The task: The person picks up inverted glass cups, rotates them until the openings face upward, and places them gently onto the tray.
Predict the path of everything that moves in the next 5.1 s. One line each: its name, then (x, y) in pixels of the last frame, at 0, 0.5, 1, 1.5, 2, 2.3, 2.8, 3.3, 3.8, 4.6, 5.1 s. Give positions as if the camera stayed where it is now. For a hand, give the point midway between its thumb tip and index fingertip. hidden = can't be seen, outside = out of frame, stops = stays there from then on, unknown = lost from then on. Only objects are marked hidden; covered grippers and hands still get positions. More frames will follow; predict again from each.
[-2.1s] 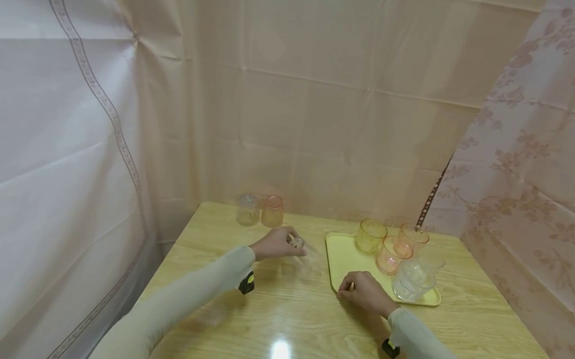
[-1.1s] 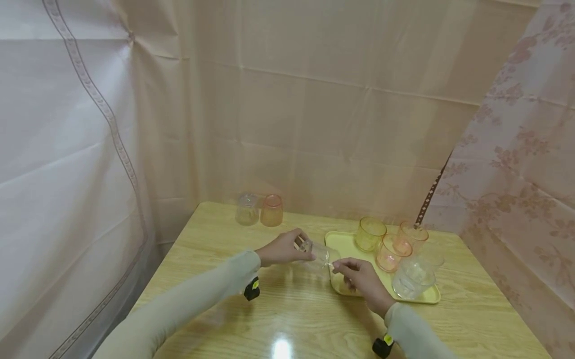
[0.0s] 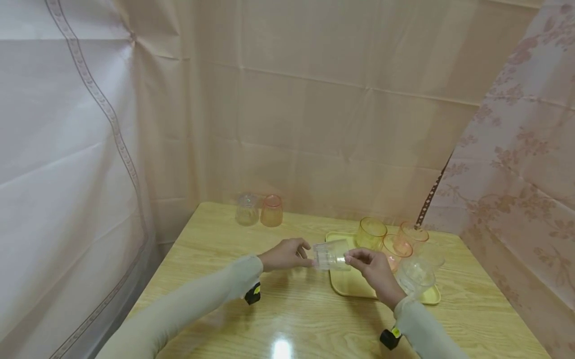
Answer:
clear glass cup: (332, 255) (339, 249) (344, 243) (347, 238) (350, 237) (351, 236) (350, 236) (347, 236) stops
left hand: (314, 257) (313, 268) (319, 276) (323, 280) (329, 283) stops
right hand: (345, 256) (351, 250) (356, 245) (360, 240) (362, 240) (362, 239) (360, 239) (354, 240) stops

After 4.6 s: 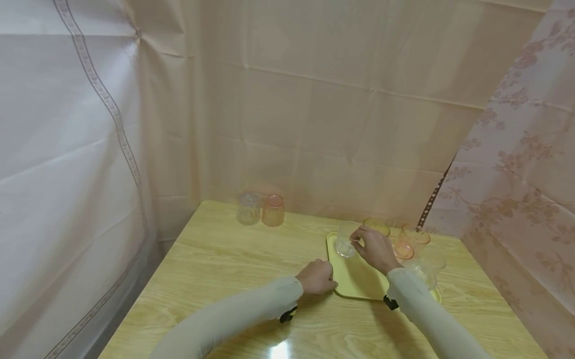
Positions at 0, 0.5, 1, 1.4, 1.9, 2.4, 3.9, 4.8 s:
left hand: (332, 287) (332, 287) (332, 287) (332, 286) (320, 277) (301, 259) (268, 223) (256, 208)
right hand: (352, 242) (352, 242) (353, 240) (354, 247) (347, 263) (343, 280) (341, 295) (341, 295)

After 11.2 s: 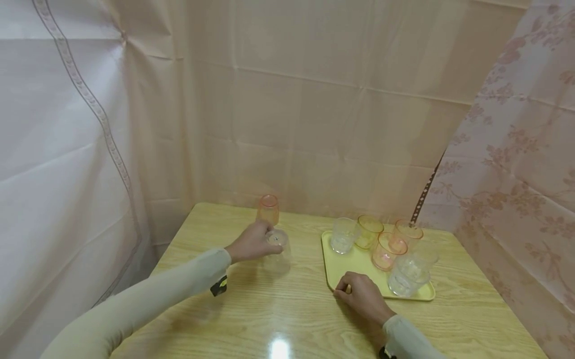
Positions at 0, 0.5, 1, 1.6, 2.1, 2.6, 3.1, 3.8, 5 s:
clear glass cup: (278, 251) (283, 253) (293, 255) (300, 253) (301, 253) (307, 257) (310, 257) (317, 256) (338, 251)
left hand: (280, 244) (285, 244) (293, 245) (295, 244) (293, 251) (295, 258) (297, 262) (299, 276) (318, 280)
right hand: (337, 293) (332, 287) (320, 274) (320, 266) (321, 262) (322, 259) (325, 258) (330, 257) (347, 252)

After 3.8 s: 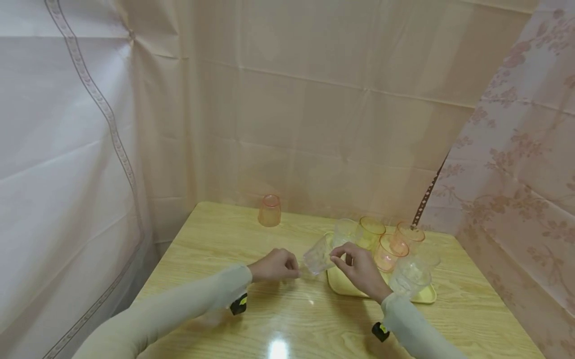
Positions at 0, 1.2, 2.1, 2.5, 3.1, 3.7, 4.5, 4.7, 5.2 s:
clear glass cup: (319, 256) (339, 251) (347, 252) (353, 252) (356, 253) (361, 254) stops
left hand: (300, 275) (319, 281) (326, 283) stops
right hand: (332, 258) (349, 253) (357, 254) (362, 255) stops

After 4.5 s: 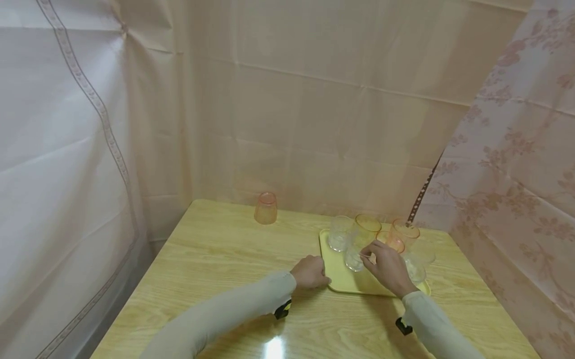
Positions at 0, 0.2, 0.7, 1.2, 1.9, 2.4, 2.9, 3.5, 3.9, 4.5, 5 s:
left hand: (325, 283) (325, 283) (325, 283) (324, 283) (323, 283) (325, 282) (325, 283) (309, 260) (295, 243) (275, 218) (265, 203)
right hand: (362, 257) (361, 257) (360, 255) (352, 260) (338, 279) (332, 286) stops

